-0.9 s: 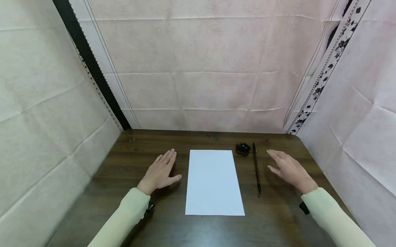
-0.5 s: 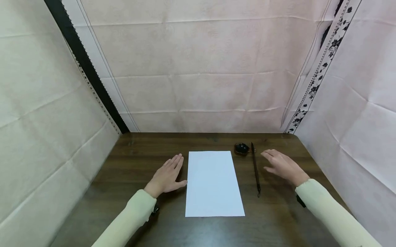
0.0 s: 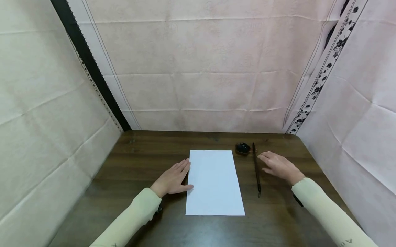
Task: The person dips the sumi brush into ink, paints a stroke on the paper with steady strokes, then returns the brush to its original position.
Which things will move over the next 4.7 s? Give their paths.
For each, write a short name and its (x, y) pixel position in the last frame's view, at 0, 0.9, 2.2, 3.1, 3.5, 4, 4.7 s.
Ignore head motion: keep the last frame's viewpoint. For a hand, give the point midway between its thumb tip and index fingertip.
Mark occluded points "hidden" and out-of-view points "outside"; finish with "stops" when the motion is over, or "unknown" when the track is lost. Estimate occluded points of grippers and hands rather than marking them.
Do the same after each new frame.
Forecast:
dark brown sumi brush: (257, 168) (257, 168) (254, 166) (257, 148) (258, 134) (263, 117) (259, 116)
right hand: (259, 163) (256, 163) (254, 164) (257, 146) (256, 132) (258, 120) (254, 120)

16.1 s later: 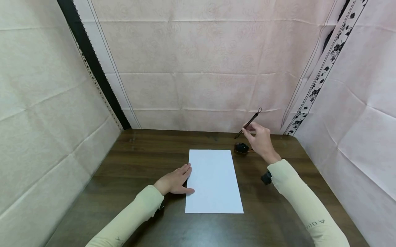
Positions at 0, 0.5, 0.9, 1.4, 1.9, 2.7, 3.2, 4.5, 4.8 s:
dark brown sumi brush: (246, 126) (239, 126) (228, 131) (214, 139) (206, 147) (205, 153) (203, 157) (211, 156) (216, 157)
right hand: (241, 129) (232, 130) (222, 135) (209, 143) (202, 151) (200, 158) (199, 161) (208, 162) (212, 162)

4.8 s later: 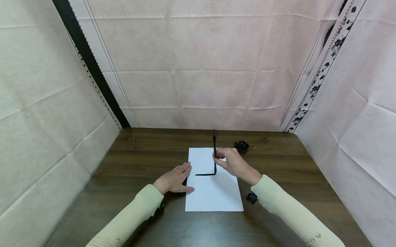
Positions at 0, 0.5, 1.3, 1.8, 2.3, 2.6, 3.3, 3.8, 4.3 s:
dark brown sumi brush: (215, 155) (222, 155) (234, 139) (248, 128) (259, 125) (263, 127) (257, 143) (255, 148) hidden
right hand: (212, 160) (219, 160) (229, 144) (244, 131) (254, 127) (258, 128) (256, 141) (254, 149) unknown

